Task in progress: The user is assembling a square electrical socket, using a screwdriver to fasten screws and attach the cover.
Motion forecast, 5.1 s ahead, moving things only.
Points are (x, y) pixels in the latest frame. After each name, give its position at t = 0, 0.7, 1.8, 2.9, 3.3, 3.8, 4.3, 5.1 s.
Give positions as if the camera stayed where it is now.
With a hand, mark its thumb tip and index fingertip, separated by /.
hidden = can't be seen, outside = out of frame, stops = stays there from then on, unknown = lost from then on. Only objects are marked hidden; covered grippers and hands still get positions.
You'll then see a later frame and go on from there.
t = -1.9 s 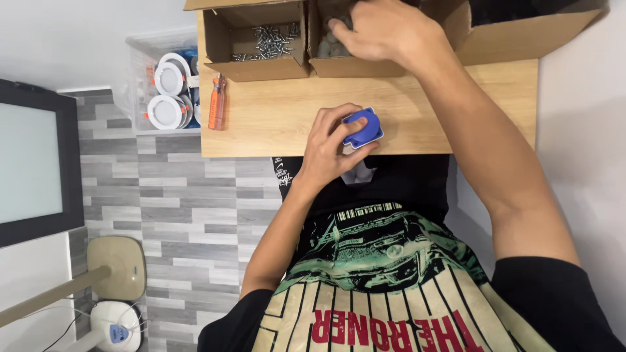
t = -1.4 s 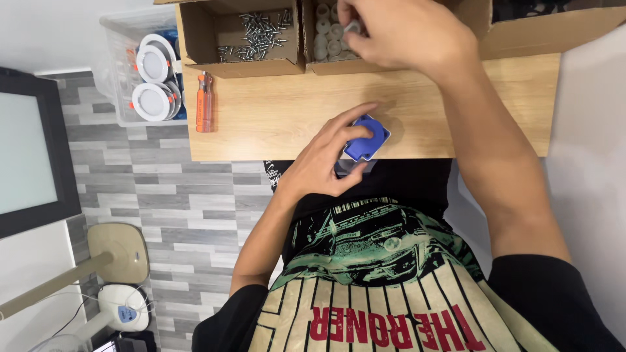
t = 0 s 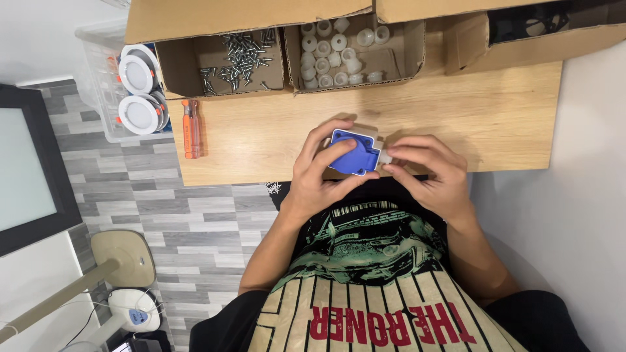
orange-handled screwdriver: (193, 128) (193, 128) (193, 128) (187, 123) (140, 158) (339, 179) (453, 151) (474, 146)
left hand: (379, 172)/(358, 139) (379, 176)/(360, 153) (370, 164)/(353, 144) (196, 124)/(176, 112) (144, 180)/(155, 158) (364, 215)/(353, 189) (235, 50)/(244, 53) (229, 74)/(229, 75)
right hand: (383, 161)/(387, 149) (381, 158)/(386, 153) (408, 113)/(412, 142) (404, 124)/(415, 146) (415, 126)/(422, 150) (357, 221)/(365, 195) (498, 187)/(501, 163) (529, 179)/(525, 156)

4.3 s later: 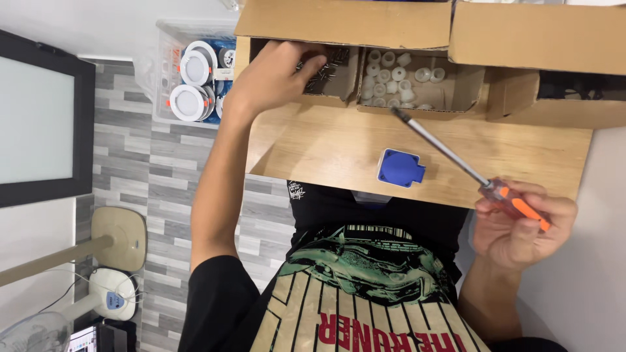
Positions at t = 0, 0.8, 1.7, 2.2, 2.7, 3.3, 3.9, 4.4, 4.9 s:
orange-handled screwdriver: (489, 186) (508, 185) (484, 185) (496, 185) (499, 169) (504, 139) (484, 153) stops
small silver screw: hidden hidden (352, 160) (362, 159) (386, 155) (433, 149) stops
left hand: (320, 59)/(323, 64) (310, 76)/(311, 77) (349, 163)/(352, 156) (361, 162)/(365, 156) (411, 199)/(401, 155) (415, 189)/(407, 156) stops
right hand: (530, 223)/(534, 203) (560, 221)/(556, 203) (559, 202)/(559, 189) (553, 209)/(587, 187) unknown

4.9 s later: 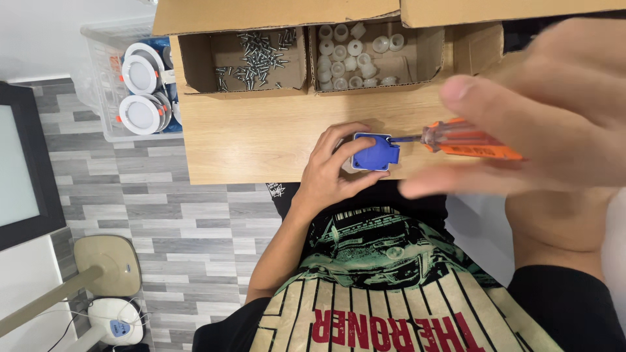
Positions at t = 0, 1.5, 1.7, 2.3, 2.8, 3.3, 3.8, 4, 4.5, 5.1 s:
orange-handled screwdriver: (442, 138) (432, 157) (434, 155) (435, 160) (445, 173) (435, 172) (431, 153) (437, 147) (428, 153) (442, 175)
small silver screw: (388, 139) (387, 140) (386, 140) (387, 139) (388, 138) (390, 136) (394, 138) (394, 138) (391, 140) (374, 143)
right hand: (419, 184)/(448, 85) (400, 186)/(434, 134) (375, 193)/(454, 138) (448, 191)/(427, 135) (417, 192)/(424, 144) (430, 186)/(429, 153) (368, 171)/(435, 118) (468, 160)/(415, 154) (409, 166)/(428, 135) (456, 212)/(429, 189)

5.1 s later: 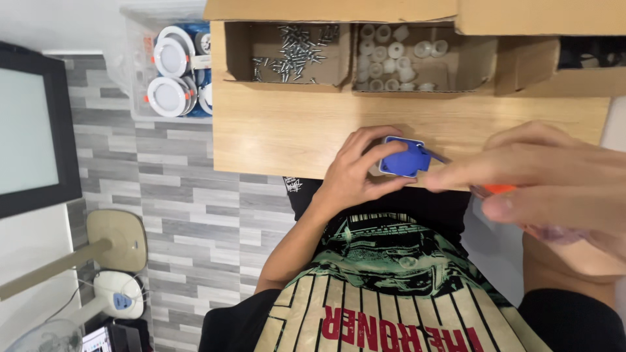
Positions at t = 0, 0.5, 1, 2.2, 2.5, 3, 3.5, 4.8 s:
orange-handled screwdriver: (484, 186) (484, 158) (549, 107) (407, 57) (433, 69) (524, 118) (516, 138) (534, 169)
small silver screw: hidden hidden hidden (299, 33) (311, 49) (346, 107) (350, 135) (424, 167)
left hand: (413, 181)/(404, 144) (415, 178)/(398, 146) (410, 171)/(403, 143) (415, 181)/(401, 144) (394, 173)/(384, 137) (337, 137)/(331, 107) (352, 140)/(352, 130) (406, 189)/(410, 140)
right hand: (494, 225)/(470, 199) (514, 169)/(491, 146) (544, 114)/(541, 74) (433, 74)/(469, 52) (471, 84)/(528, 69) (622, 125)/(624, 107) (610, 146)/outside (607, 179)/(580, 134)

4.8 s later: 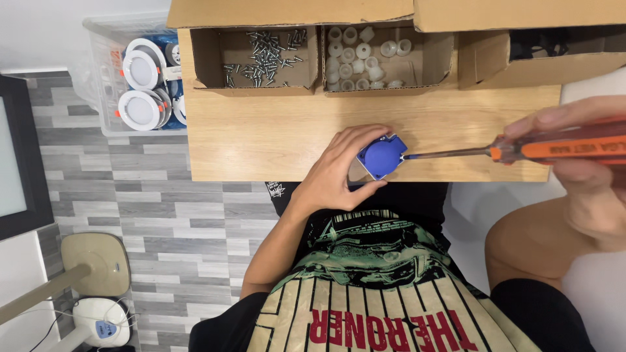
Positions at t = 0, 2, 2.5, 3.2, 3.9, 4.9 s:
orange-handled screwdriver: (504, 151) (473, 171) (468, 172) (470, 182) (465, 171) (460, 171)
right hand: (568, 153)/(541, 115) (467, 212)/(487, 168) (495, 202)/(470, 159) (505, 213)/(453, 175) (432, 211)/(491, 152) (479, 199)/(477, 142)

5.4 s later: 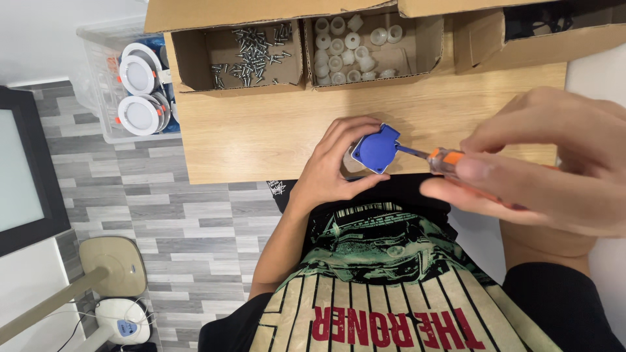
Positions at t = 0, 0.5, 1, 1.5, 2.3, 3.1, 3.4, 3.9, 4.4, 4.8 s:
blue and white square socket: (376, 150) (375, 148) (373, 149) (371, 150) (369, 150) (364, 154) stops
orange-handled screwdriver: (448, 162) (451, 181) (438, 164) (524, 130) (300, 57) (476, 88) (480, 121) (489, 132) (537, 143) (512, 152)
small silver screw: (397, 146) (399, 142) (392, 139) (389, 137) (387, 137) (382, 144) (382, 144) (380, 143) (379, 142) (368, 133)
small silver screw: hidden hidden hidden hidden (250, 52) (306, 98) (318, 136) (321, 144) (385, 166) (394, 158)
left hand: (390, 180)/(380, 129) (390, 179)/(378, 128) (391, 181)/(371, 131) (393, 176)/(366, 131) (389, 177)/(366, 130) (309, 138)/(294, 109) (323, 143)/(315, 129) (322, 148)/(320, 139) (375, 187)/(368, 139) (376, 181)/(365, 127)
right hand: (450, 167)/(465, 203) (354, 175)/(275, 32) (427, 206)/(433, 139) (522, 142)/(508, 134) (306, 66)/(307, 39) (576, 96)/(528, 71) (585, 124)/(538, 103) (592, 143)/(548, 112) (597, 146)/(568, 124) (610, 166)/(558, 120)

